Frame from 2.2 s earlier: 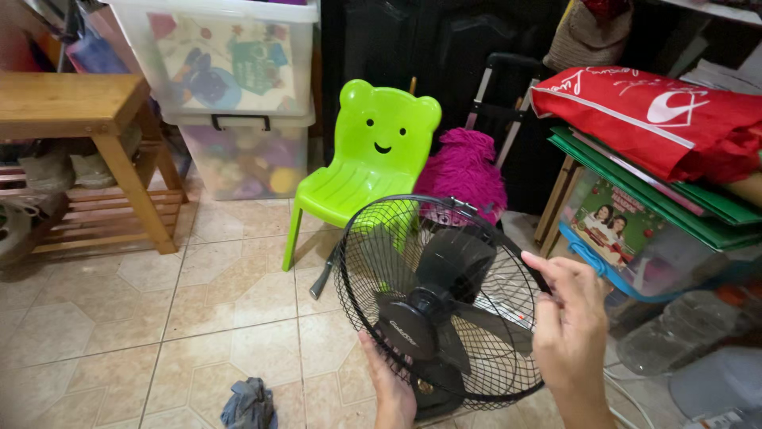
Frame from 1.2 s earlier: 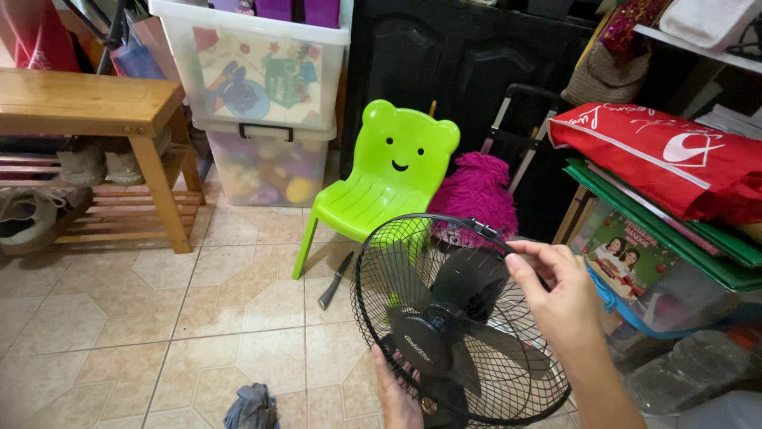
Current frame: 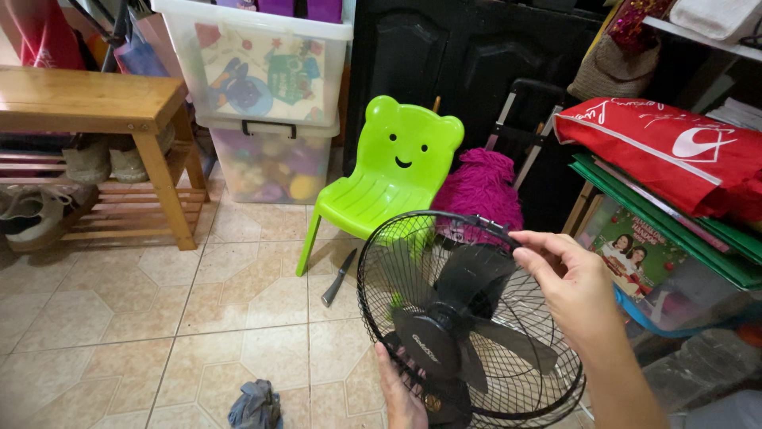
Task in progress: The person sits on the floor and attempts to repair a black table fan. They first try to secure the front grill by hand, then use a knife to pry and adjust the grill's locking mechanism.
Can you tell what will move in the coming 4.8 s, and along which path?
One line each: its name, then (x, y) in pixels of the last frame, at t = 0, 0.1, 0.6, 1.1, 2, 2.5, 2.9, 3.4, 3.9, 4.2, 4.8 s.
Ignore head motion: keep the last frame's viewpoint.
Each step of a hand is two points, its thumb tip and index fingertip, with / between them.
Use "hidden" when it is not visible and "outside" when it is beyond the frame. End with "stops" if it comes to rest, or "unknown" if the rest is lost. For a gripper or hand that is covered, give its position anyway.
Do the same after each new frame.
black wire front grill of the table fan: (456, 324) (457, 326) (456, 327) (457, 328) (462, 325) (459, 329) (477, 356) (542, 380) (522, 374) (464, 339) (448, 347)
silver kitchen knife: (339, 278) (339, 278) (339, 278) (339, 278) (339, 278) (339, 278) (339, 278) (339, 278) (337, 316) (290, 221) (340, 200)
left hand: (377, 351)/(400, 342) (377, 353)/(398, 343) (376, 348)/(401, 340) (374, 351)/(402, 342) (377, 351)/(401, 344) (368, 349)/(396, 338) (343, 327)/(330, 316) (362, 319)/(363, 295) (332, 343)/(325, 330) (291, 258)/(288, 251) (324, 224)/(335, 199)
right hand: (518, 253)/(514, 237) (520, 252)/(521, 236) (515, 255)/(518, 242) (531, 286)/(538, 239) outside/(568, 338) (517, 416)/(558, 348) (535, 412)/(568, 358) (561, 424)/(597, 367) outside/(619, 371) (541, 422)/(580, 347) (529, 407)/(551, 344)

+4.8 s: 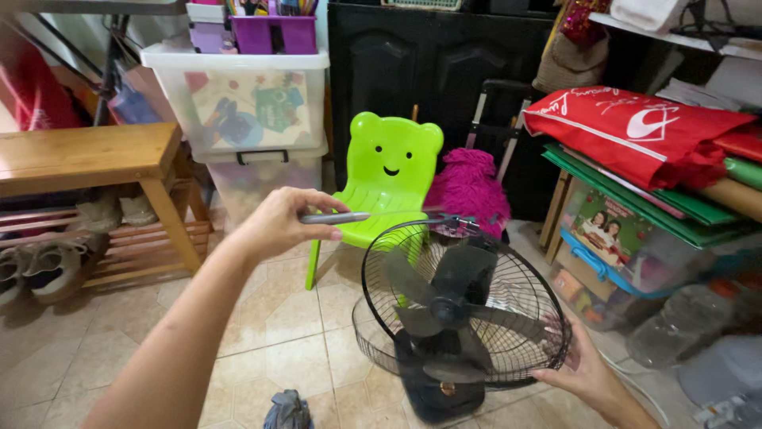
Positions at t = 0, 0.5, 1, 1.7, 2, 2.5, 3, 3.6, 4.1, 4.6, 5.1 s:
black wire front grill of the table fan: (458, 328) (473, 320) (479, 312) (469, 310) (469, 312) (469, 324) (471, 335) (477, 316) (473, 310) (460, 308) (464, 310)
silver kitchen knife: (363, 217) (351, 214) (336, 241) (357, 261) (358, 263) (366, 265) (351, 387) (348, 400) stops
left hand: (336, 234)/(342, 211) (375, 258)/(382, 251) (370, 273)/(380, 266) (370, 276)/(373, 267) (371, 280)/(374, 272) (372, 288)/(374, 280) (341, 403)/(334, 391) (421, 363)/(419, 346) (416, 354)/(422, 347) (405, 351)/(424, 349) (413, 351)/(428, 346)
right hand: (537, 370)/(549, 312) (565, 377)/(579, 342) (576, 372)/(603, 331) (550, 362)/(586, 323) (546, 362)/(584, 328) (553, 372)/(585, 333) (578, 369)/(586, 332) (590, 358)/(599, 324) (579, 352)/(586, 320) (561, 347)/(575, 313) (575, 348)/(591, 313)

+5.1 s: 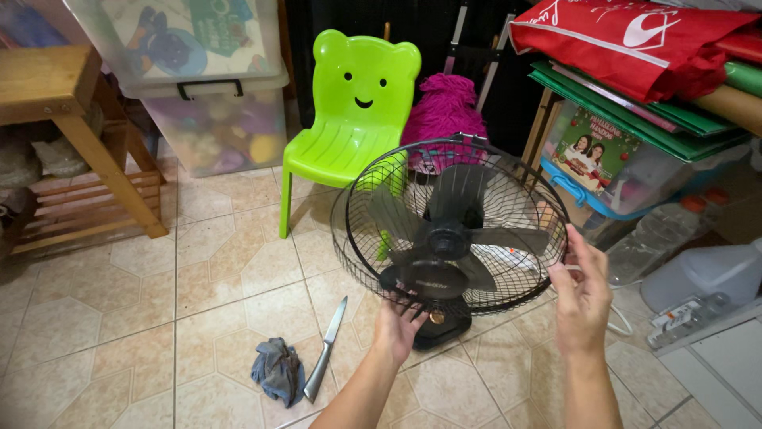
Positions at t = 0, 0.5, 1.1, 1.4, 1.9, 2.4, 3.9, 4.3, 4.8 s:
left hand: (390, 291)/(406, 285) (389, 292)/(404, 289) (390, 291)/(403, 288) (390, 289)/(402, 287) (387, 288)/(398, 284) (387, 289)/(400, 283) (380, 289)/(400, 282) (365, 280)/(401, 282) (366, 275)/(405, 277)
right hand: (554, 267)/(571, 231) (557, 264)/(576, 234) (565, 262)/(579, 239) (569, 254)/(572, 240) (522, 205)/(565, 165) (470, 186)/(503, 145) (461, 145)/(468, 125) (448, 164)/(463, 124) (449, 192)/(465, 125)

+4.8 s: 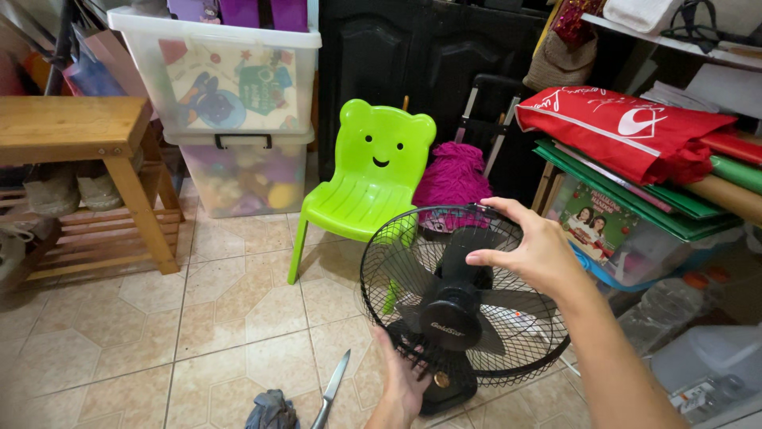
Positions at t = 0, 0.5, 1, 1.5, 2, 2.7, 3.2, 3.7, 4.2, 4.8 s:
silver kitchen knife: (330, 393) (330, 393) (330, 393) (330, 393) (330, 393) (299, 396) (399, 199) (413, 188) stops
left hand: (376, 334)/(413, 337) (392, 335)/(417, 334) (391, 336)/(416, 338) (387, 335)/(419, 341) (384, 350)/(383, 347) (308, 391)/(296, 387) (332, 207)/(338, 189) (351, 195)/(363, 176) stops
right hand: (469, 262)/(485, 201) (525, 305)/(553, 226) (532, 360)/(565, 306) (478, 389)/(457, 358) (477, 384)/(452, 353) (477, 378)/(455, 350) stops

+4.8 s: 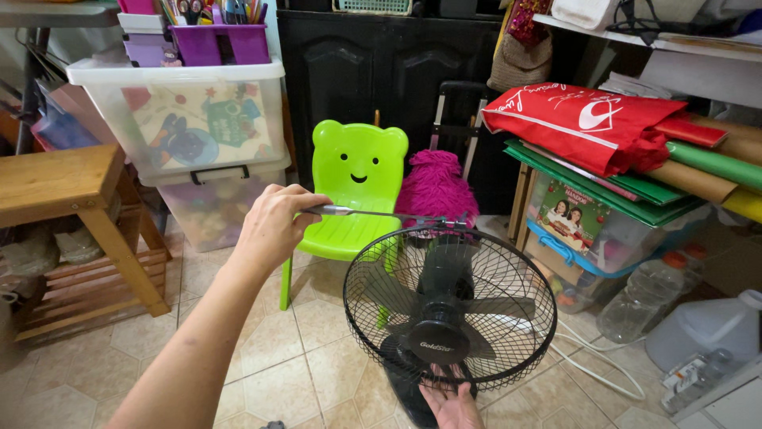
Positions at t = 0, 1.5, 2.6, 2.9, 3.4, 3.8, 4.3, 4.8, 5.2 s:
silver kitchen knife: (367, 213) (366, 222) (378, 212) (363, 217) (361, 201) (357, 205) (357, 195) (364, 198) (361, 203)
left hand: (317, 219)/(327, 201) (319, 238)/(318, 213) (323, 216)/(326, 196) (320, 228)/(310, 202) (312, 169)/(307, 179) (308, 185)/(303, 182) (312, 175)/(312, 175) (318, 188)/(320, 185) (331, 186)/(322, 186)

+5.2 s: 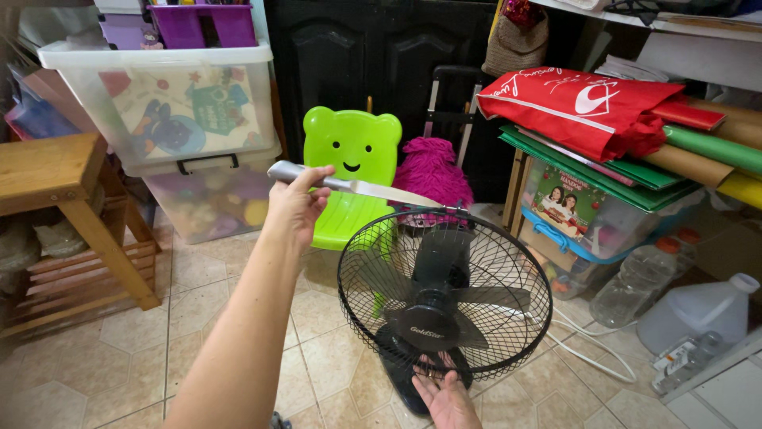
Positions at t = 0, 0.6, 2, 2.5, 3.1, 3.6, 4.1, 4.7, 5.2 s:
left hand: (324, 170)/(314, 170) (325, 168)/(314, 164) (327, 161)/(328, 161) (333, 170)/(327, 174) (327, 175)/(320, 168) (326, 172)/(323, 169) (323, 166)/(313, 167) (307, 168)/(317, 174) (320, 174)/(317, 170)

